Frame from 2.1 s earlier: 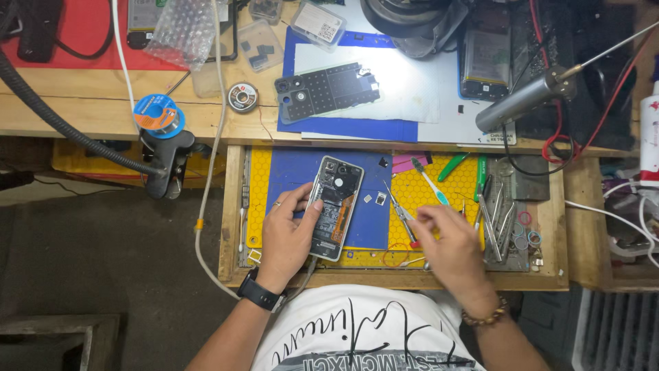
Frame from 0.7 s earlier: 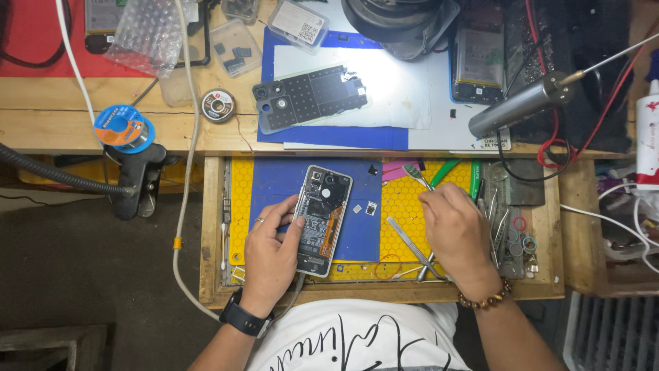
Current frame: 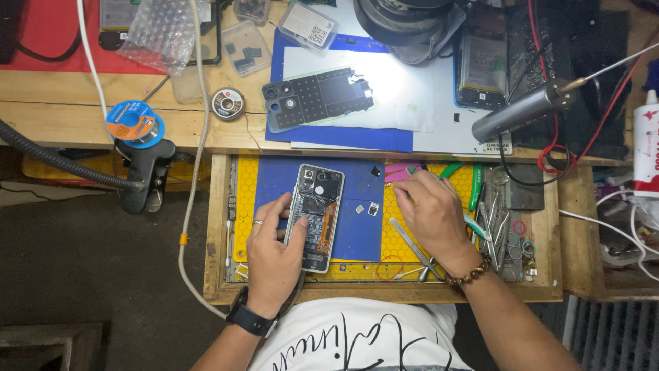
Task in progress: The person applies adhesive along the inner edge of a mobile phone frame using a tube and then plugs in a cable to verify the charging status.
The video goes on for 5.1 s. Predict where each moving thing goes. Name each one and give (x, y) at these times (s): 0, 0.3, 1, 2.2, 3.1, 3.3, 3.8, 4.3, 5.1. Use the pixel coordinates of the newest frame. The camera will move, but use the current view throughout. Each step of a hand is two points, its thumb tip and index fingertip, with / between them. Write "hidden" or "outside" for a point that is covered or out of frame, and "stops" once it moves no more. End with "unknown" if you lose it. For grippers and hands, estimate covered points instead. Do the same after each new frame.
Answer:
opened smartphone: (314, 217) (315, 217) (316, 217) (322, 204) stops
left hand: (301, 223)/(289, 197) (303, 220)/(290, 194) (306, 221)/(289, 194) (358, 235)/(356, 212) (388, 246)/(387, 241) (361, 236)/(358, 236) (351, 239)/(350, 237) (338, 236)/(338, 232) (335, 235)/(336, 230)
right hand: (396, 190)/(399, 187) (392, 190)/(392, 186) (398, 187)/(400, 181) (398, 208)/(394, 201) (442, 239)/(433, 223) (449, 221)/(450, 212) (423, 209)/(427, 206) (402, 176)/(396, 155) (400, 174)/(400, 166)

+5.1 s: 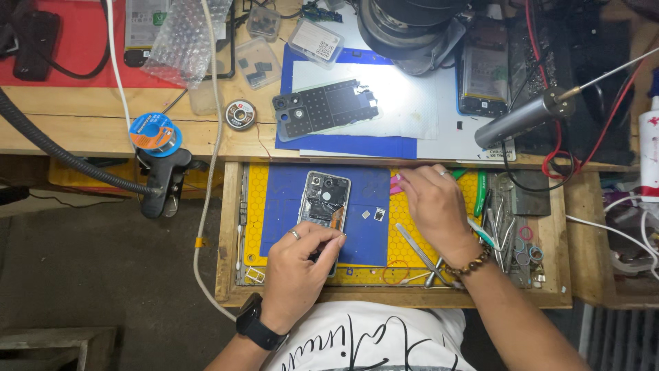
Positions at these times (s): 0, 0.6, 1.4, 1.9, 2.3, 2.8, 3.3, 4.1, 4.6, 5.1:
left hand: (338, 240)/(339, 236) (354, 231)/(355, 226) (396, 234)/(406, 240) (399, 233)/(405, 241) (403, 235)/(406, 245) (405, 234)/(407, 242) (406, 235)/(409, 239) (408, 254)/(416, 266) (387, 240)/(399, 244) (360, 233)/(359, 219)
right hand: (401, 182)/(401, 175) (403, 202)/(399, 202) (412, 240)/(414, 231) (422, 238)/(420, 229) (421, 237)/(419, 216) (417, 238)/(424, 207) (419, 239)/(418, 223) (422, 257)/(428, 245) (478, 338)/(470, 333) (488, 278)/(486, 281)

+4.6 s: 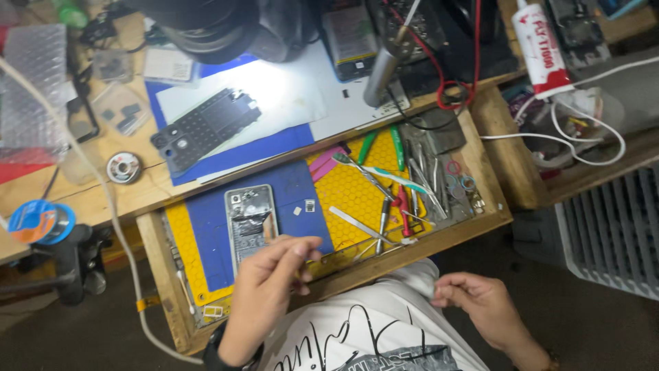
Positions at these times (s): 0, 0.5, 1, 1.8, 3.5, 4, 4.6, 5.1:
opened smartphone: (253, 225) (253, 225) (253, 225) (253, 225) (219, 250) (209, 268) (191, 281) (198, 278)
white and red glue tube: (541, 48) (541, 48) hidden hidden (509, 205) (351, 213) (343, 193) (336, 204)
left hand: (301, 246)/(319, 244) (269, 251)/(266, 236) (181, 268)/(180, 257) (186, 235)/(189, 225) (174, 265)/(183, 243) (183, 279)/(177, 256) (148, 301)/(167, 261) (146, 310)/(171, 260)
right hand: (446, 290)/(438, 288) (451, 223)/(451, 225) (463, 235)/(470, 219) (401, 278)/(391, 256) (514, 189)/(486, 172) (342, 238)/(343, 214) (331, 212)/(345, 174) (286, 243)/(279, 224)

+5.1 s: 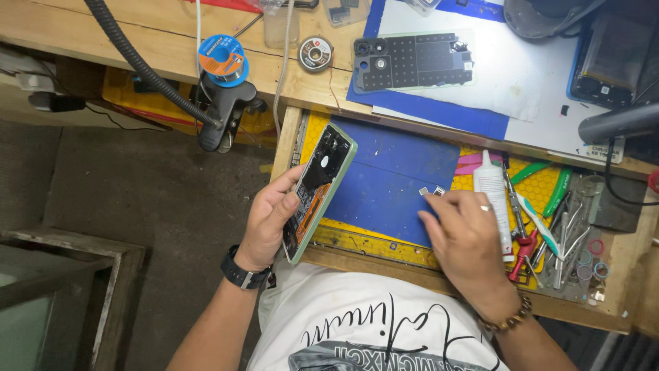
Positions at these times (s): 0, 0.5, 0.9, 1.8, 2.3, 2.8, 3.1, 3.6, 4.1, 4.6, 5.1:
right hand: (424, 214)/(434, 194) (403, 193)/(407, 192) (382, 223)/(383, 217) (367, 252)/(365, 244) (363, 257)/(361, 251) (360, 227)/(358, 218) (359, 228)/(356, 219) (562, 361)/(562, 347) (558, 360)/(560, 348) (391, 185)/(395, 176) (373, 173)/(377, 164)

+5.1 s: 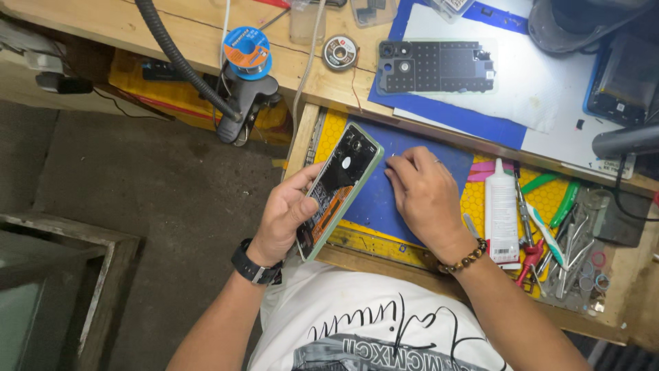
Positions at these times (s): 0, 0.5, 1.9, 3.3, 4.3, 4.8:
opened smartphone: (339, 190) (340, 194) (375, 187) (398, 187) (380, 181) (379, 183)
small square metal shield: (448, 197) (448, 197) (448, 197) (448, 197) (449, 198) (461, 202)
left hand: (313, 202)/(334, 164) (322, 204)/(337, 167) (378, 211)/(393, 158) (384, 208)/(412, 151) (366, 203)/(390, 144) (366, 207)/(390, 144)
right hand: (386, 174)/(391, 165) (365, 233)/(369, 226) (476, 236)/(519, 204) (487, 237)/(496, 212) (449, 203)/(457, 196) (434, 198)/(439, 197)

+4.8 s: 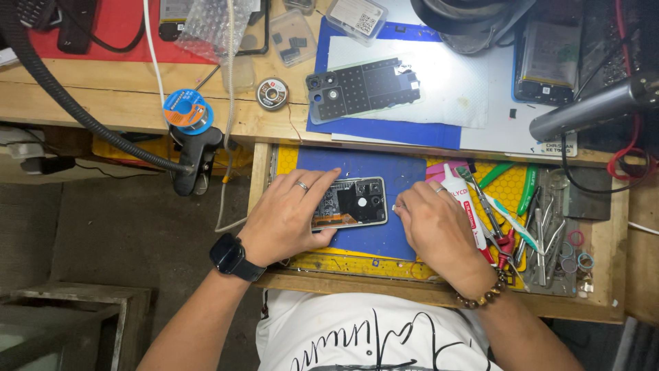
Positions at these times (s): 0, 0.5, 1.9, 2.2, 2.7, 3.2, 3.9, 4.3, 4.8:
opened smartphone: (342, 204) (372, 206) stops
small square metal shield: (425, 209) (437, 211) (392, 231) (389, 225) (384, 226) (381, 229) (381, 227) (381, 229) (386, 226)
left hand: (330, 230)/(336, 169) (359, 229)/(368, 170) (378, 235)/(382, 231) (373, 228)/(379, 226) (370, 227)/(374, 226) (372, 229)/(370, 227) (378, 233)/(378, 223) stops
right hand: (398, 209)/(402, 208) (426, 215)/(428, 203) (405, 238)/(401, 227) (401, 233)/(396, 222) (398, 227)/(389, 223) (394, 227)/(384, 227) (389, 232)/(384, 228) (395, 228)/(383, 226) (391, 234)/(386, 222)

